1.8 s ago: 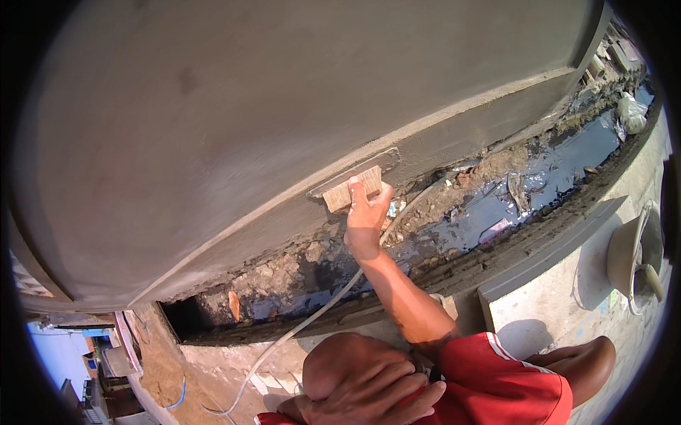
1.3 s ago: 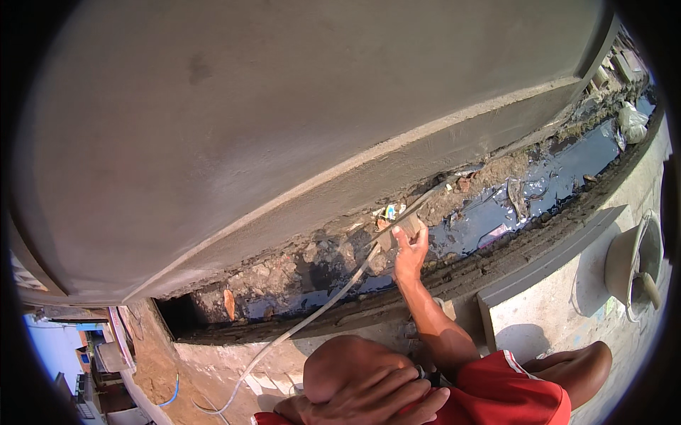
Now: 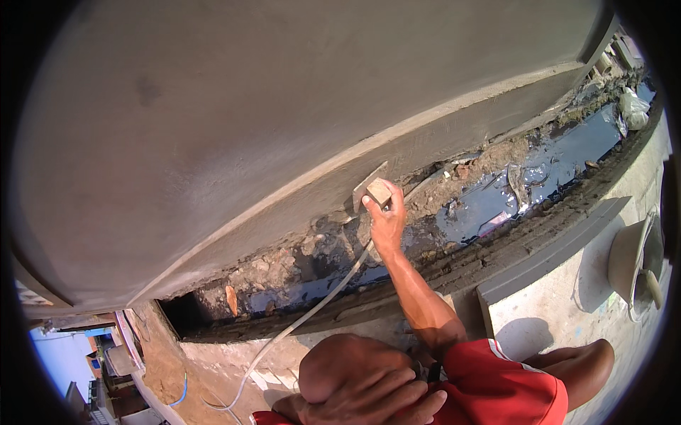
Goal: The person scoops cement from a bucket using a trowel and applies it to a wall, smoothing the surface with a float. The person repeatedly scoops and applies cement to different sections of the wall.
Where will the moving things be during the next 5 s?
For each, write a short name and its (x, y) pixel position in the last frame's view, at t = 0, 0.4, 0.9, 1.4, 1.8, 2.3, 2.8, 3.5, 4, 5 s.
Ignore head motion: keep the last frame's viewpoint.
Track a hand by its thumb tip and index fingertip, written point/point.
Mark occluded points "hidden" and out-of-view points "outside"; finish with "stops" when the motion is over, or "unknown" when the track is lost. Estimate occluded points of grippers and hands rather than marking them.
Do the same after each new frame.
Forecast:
wooden plastering float: (372, 188) (343, 225) (324, 234) (366, 182) (436, 183) (319, 216) (517, 143) (337, 215) (513, 99) (464, 130)
left hand: (429, 411)/(440, 392) (414, 410)/(430, 390) (410, 414)/(430, 391) (424, 414)/(438, 395) (431, 418)/(446, 400) (452, 415)/(454, 399) (450, 411)/(448, 395) (461, 407)/(459, 390) (456, 411)/(470, 392) (431, 424)/(447, 404)
right hand: (368, 199)/(379, 182) (348, 231)/(349, 216) (324, 232)/(336, 234) (361, 189)/(370, 179) (420, 188)/(437, 172) (330, 226)/(328, 202) (509, 141)/(522, 135) (353, 221)/(358, 200) (509, 113)/(520, 98) (458, 147)/(472, 130)

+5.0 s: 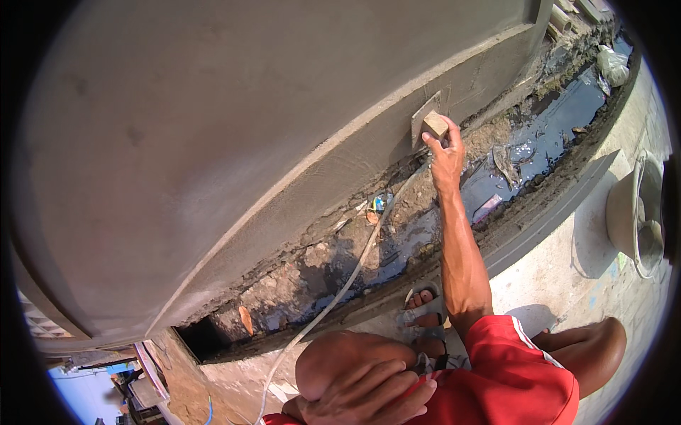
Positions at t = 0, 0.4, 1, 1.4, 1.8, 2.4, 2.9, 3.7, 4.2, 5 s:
wooden plastering float: (429, 121) (304, 242) (317, 199) (378, 178) (333, 188) hidden hidden (627, 119) (637, 151) (628, 158)
metal trowel with wooden handle: (646, 228) (646, 228) (646, 228) (646, 228) (646, 228) (646, 228) (646, 228) (633, 216) (654, 220) (638, 211)
left hand: (419, 408)/(429, 384) (426, 395)/(431, 375) (429, 395)/(439, 371) (430, 399)/(439, 374) (449, 386)/(457, 374) (596, 178)/(595, 176) unknown
right hand: (425, 138)/(437, 119) (317, 244)/(317, 224) (316, 206)/(331, 194) (379, 179)/(385, 173) (333, 205)/(352, 166) unknown

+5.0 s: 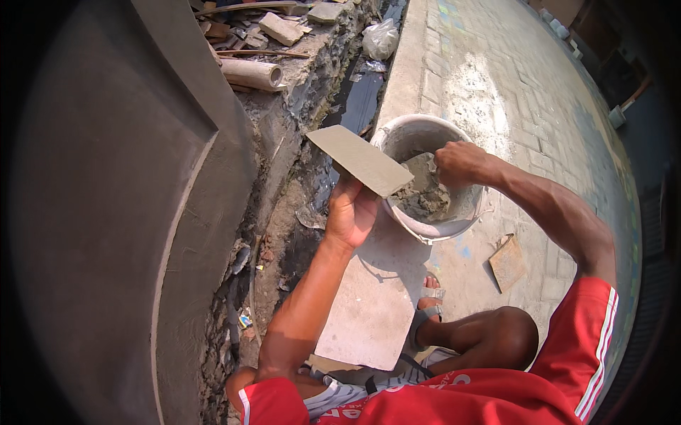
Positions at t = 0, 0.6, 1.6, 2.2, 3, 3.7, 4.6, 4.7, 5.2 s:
wooden plastering float: (360, 160) (360, 162) (382, 170) (364, 170) (365, 176) (357, 165) (386, 212) (385, 208) (409, 210)
metal trowel with wooden handle: (428, 170) (426, 171) (469, 152) (469, 171) (420, 174) (463, 157) (458, 203) (462, 204) (464, 162)
left hand: (355, 174)/(363, 159) (355, 176)/(364, 161) (359, 174)/(385, 163) (344, 174)/(365, 161) (346, 179)/(365, 167) (336, 170)/(358, 152) (348, 257)/(396, 221) (357, 268)/(393, 221) (356, 212)/(409, 193)
right hand: (448, 172)/(453, 170) (452, 175)/(452, 175) (503, 187)/(491, 176) (489, 188)/(482, 178) (446, 184)/(446, 183) (506, 185)/(493, 176) (440, 223)/(460, 213) (448, 227)/(463, 223) (543, 206)/(506, 208)

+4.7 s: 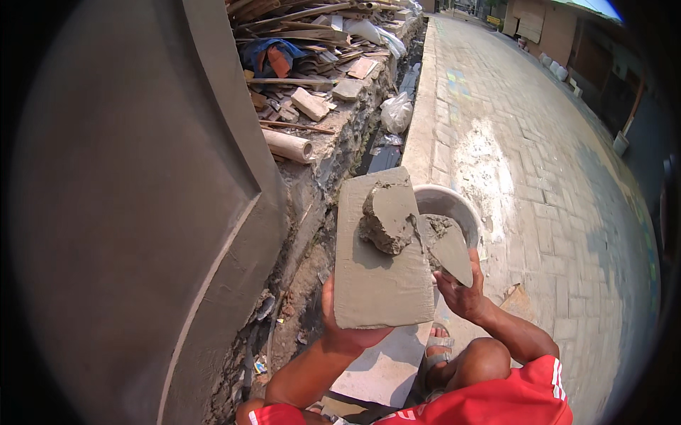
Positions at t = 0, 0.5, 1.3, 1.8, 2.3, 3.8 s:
wooden plastering float: (383, 250) (401, 252) (373, 244) outside hidden hidden
metal trowel with wooden handle: (450, 252) (442, 217) (424, 240) (444, 234) stops
left hand: (364, 289)/(390, 259) (364, 255)/(400, 240) (335, 250)/(376, 232) outside/(430, 29) unknown
right hand: (441, 272)/(450, 265) (503, 238)/(480, 246) (437, 246)/(428, 232) (549, 308)/(532, 302) (582, 316)/(575, 319) (603, 189)/(596, 193)

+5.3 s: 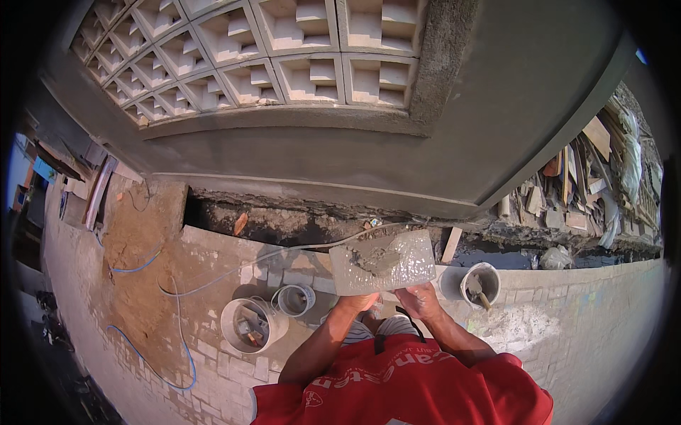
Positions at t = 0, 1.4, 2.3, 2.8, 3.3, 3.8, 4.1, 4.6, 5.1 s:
wooden plastering float: (382, 262) (442, 238) (434, 193) (406, 212) (392, 257) (390, 266) (385, 276) (383, 284) (374, 247)
left hand: (377, 281)/(379, 255) (316, 204)/(314, 187) (303, 68)/(305, 43) (303, 64)/(308, 39) (309, 78)/(320, 56) (300, 174)/(313, 165) (289, 227)/(298, 219) (275, 227)/(280, 222) (315, 279)/(315, 279)
right hand: (406, 288)/(398, 269) (450, 249)/(443, 232) (428, 187)/(434, 170) (412, 219)/(416, 201) (394, 265)/(393, 252) (391, 275)/(389, 260) (389, 284)/(387, 271) (383, 290)/(381, 278) (376, 253)/(376, 245)

